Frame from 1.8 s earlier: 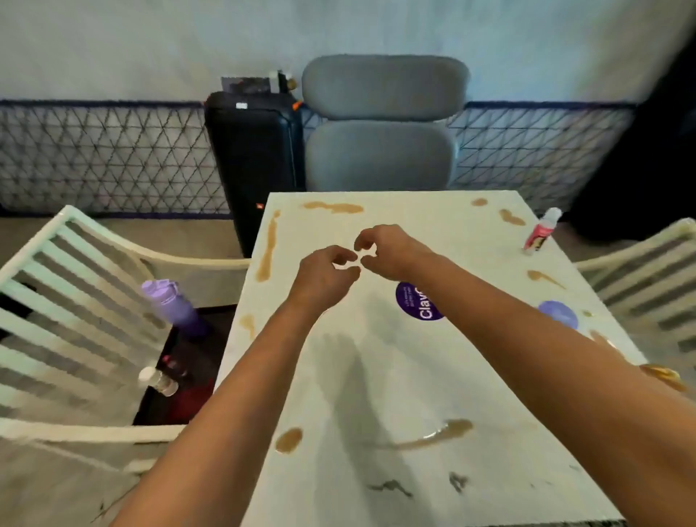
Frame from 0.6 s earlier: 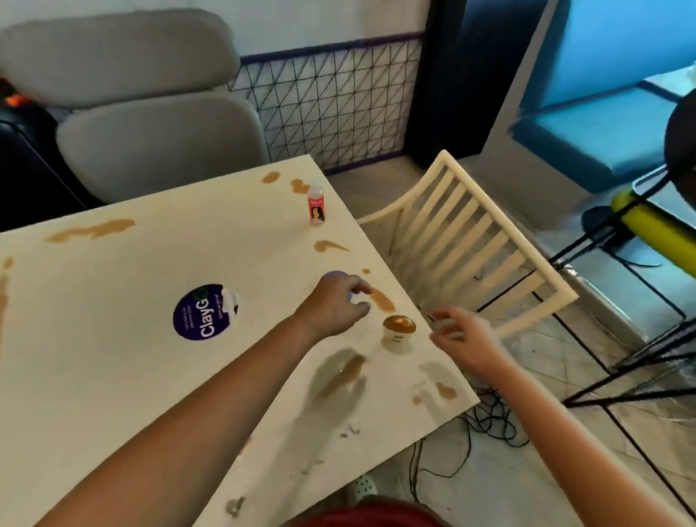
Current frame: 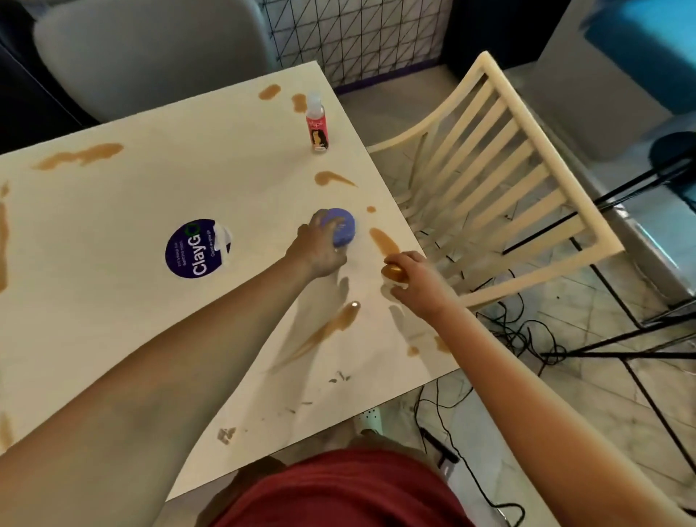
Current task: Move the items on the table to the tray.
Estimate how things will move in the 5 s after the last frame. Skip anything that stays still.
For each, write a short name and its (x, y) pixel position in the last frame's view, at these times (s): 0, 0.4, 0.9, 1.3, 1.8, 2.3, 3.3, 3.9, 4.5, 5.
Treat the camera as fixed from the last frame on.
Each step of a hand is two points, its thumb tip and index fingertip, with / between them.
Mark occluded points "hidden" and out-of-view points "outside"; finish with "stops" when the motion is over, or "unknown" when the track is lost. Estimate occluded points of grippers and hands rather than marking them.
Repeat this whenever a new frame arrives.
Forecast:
round blue-purple jar: (338, 226) (342, 227) (336, 251) (330, 259) (196, 283) outside outside (30, 379) (57, 343) (61, 344)
small white bottle with gold cap: (395, 278) (389, 278) (390, 277) (395, 277) (254, 292) (3, 452) outside (72, 346) (85, 325) (42, 345)
left hand: (342, 252)/(340, 216) (344, 250)/(352, 205) (345, 268)/(342, 242) (342, 281)/(329, 236) (201, 317)/(162, 265) outside outside (25, 388)/(11, 381) (59, 349)/(45, 342) outside
right hand: (395, 286)/(385, 260) (397, 283)/(383, 264) (398, 283)/(384, 263) (402, 286)/(389, 266) (241, 310)/(228, 289) outside outside (36, 356)/(30, 351) (51, 336)/(48, 326) outside

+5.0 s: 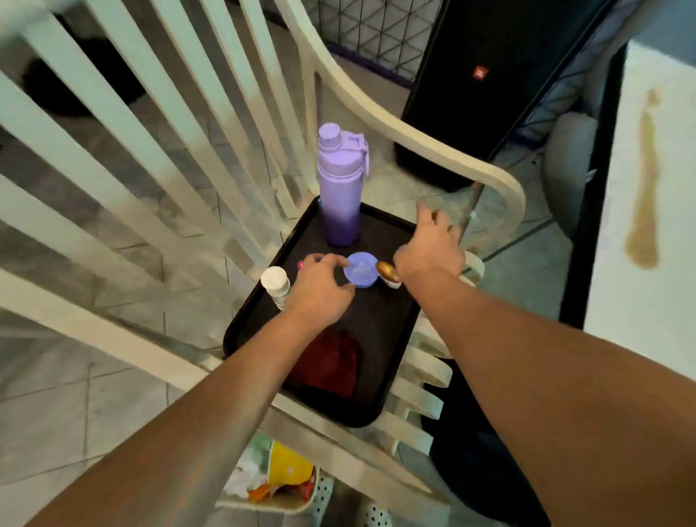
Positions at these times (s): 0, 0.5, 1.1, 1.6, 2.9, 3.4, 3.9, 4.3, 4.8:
small white bottle with gold cap: (388, 274) (359, 303) stops
small clear bottle with pink label: outside outside outside outside outside (678, 499) (407, 296) (403, 270) (397, 283)
left hand: (349, 281)/(347, 257) (624, 447)/(573, 329) unknown

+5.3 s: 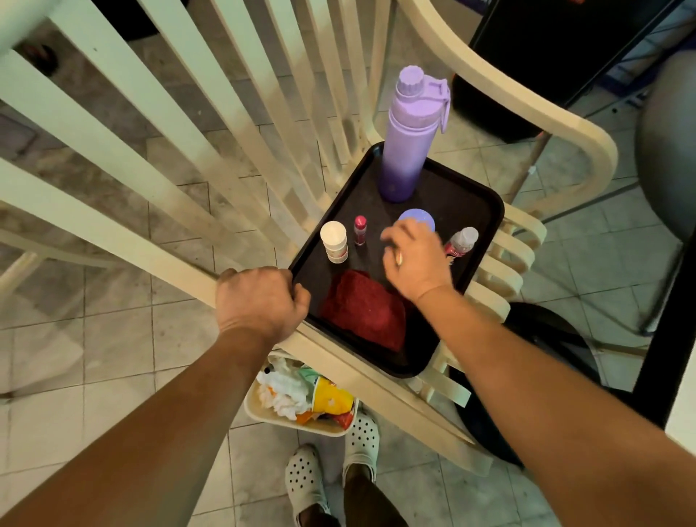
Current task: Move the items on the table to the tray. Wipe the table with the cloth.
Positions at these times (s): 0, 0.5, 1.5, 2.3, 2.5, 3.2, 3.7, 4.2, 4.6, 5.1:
dark red cloth: (365, 310) (363, 305) outside outside outside outside outside outside outside outside
left hand: (300, 279)/(282, 295) (302, 279)/(286, 288) outside outside outside outside outside outside outside outside
right hand: (389, 249)/(384, 240) (374, 319)/(406, 298) outside outside outside outside outside outside outside outside

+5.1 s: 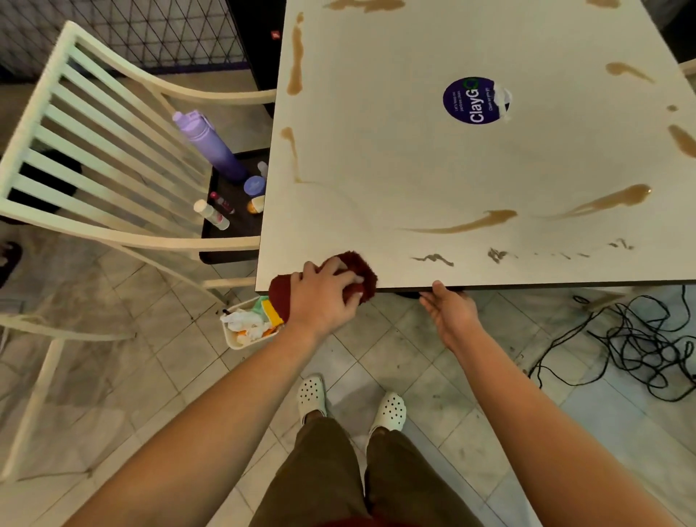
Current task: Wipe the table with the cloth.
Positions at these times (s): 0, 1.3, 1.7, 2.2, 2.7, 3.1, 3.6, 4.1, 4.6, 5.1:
dark red cloth: (329, 284) (281, 194) (279, 176) (296, 150) (300, 196) (380, 213) (371, 219) (426, 264) (365, 254) (530, 233)
left hand: (352, 287)/(352, 273) (304, 188)/(300, 179) (301, 164)/(297, 159) (317, 158)/(321, 146) (322, 198)/(320, 181) (401, 216)/(407, 202) (384, 225)/(389, 212) (452, 262)/(443, 243) (394, 249)/(380, 234) (543, 221)/(521, 206)
right hand: (431, 285)/(430, 285) (349, 275)/(348, 292) (334, 232)/(331, 217) (331, 231)/(327, 225) (469, 278)/(485, 269) (613, 278)/(602, 287) (596, 276)/(597, 272) (596, 277)/(598, 273) (662, 307)/(646, 302) outside

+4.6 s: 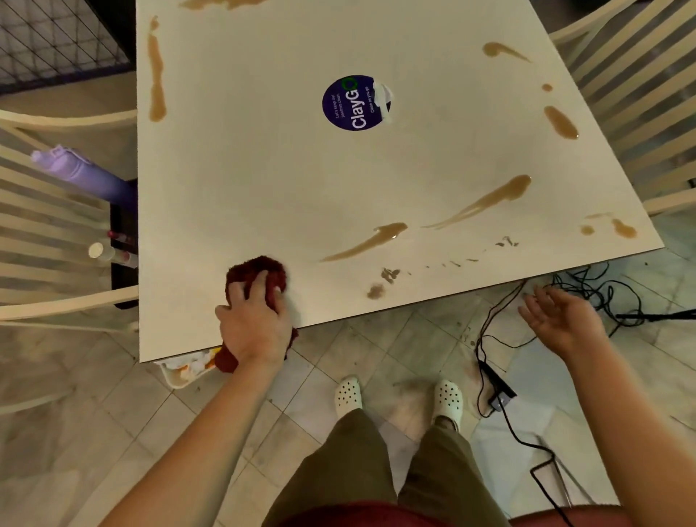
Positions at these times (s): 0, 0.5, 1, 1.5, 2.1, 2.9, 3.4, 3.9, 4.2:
dark red cloth: (254, 302) (414, 254) (444, 274) (434, 266) (475, 245) (551, 269) (313, 304) (418, 242) (395, 261)
left hand: (284, 291)/(271, 275) (423, 242)/(403, 226) (472, 261)/(445, 246) (455, 251)/(432, 238) (499, 232)/(478, 218) (576, 258)/(559, 238) (315, 281)/(282, 282) (439, 226)/(406, 209) (391, 244)/(369, 227)
right hand: (554, 297)/(543, 290) (647, 262)/(647, 251) (658, 250)/(642, 241) (654, 246)/(643, 242) (650, 245)/(639, 240) (655, 250)/(642, 240) (657, 248)/(649, 240) stops

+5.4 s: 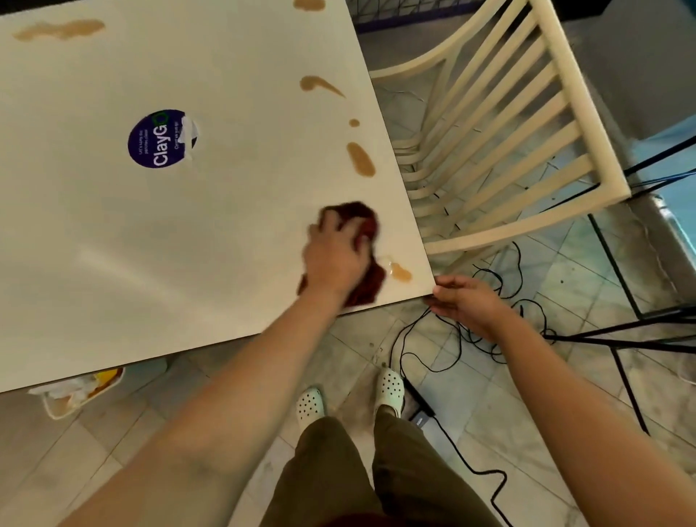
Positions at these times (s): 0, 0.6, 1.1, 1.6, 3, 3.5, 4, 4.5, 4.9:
dark red cloth: (349, 249) (348, 242) (292, 269) (372, 280) (314, 223) (372, 159) (327, 151) (338, 71) (304, 137)
left hand: (367, 244)/(363, 225) (374, 241)/(372, 221) (297, 255)/(291, 239) (378, 272)/(378, 250) (208, 215)/(215, 202) (223, 113)/(225, 103) (217, 112)/(216, 102) stops
right hand: (434, 294)/(427, 283) (435, 295)/(428, 284) (434, 295)/(427, 283) (433, 290)/(431, 275) (305, 235)/(311, 218) (354, 158)/(375, 136) (320, 163)/(322, 143) (319, 80)/(328, 56) (298, 151)/(293, 132)

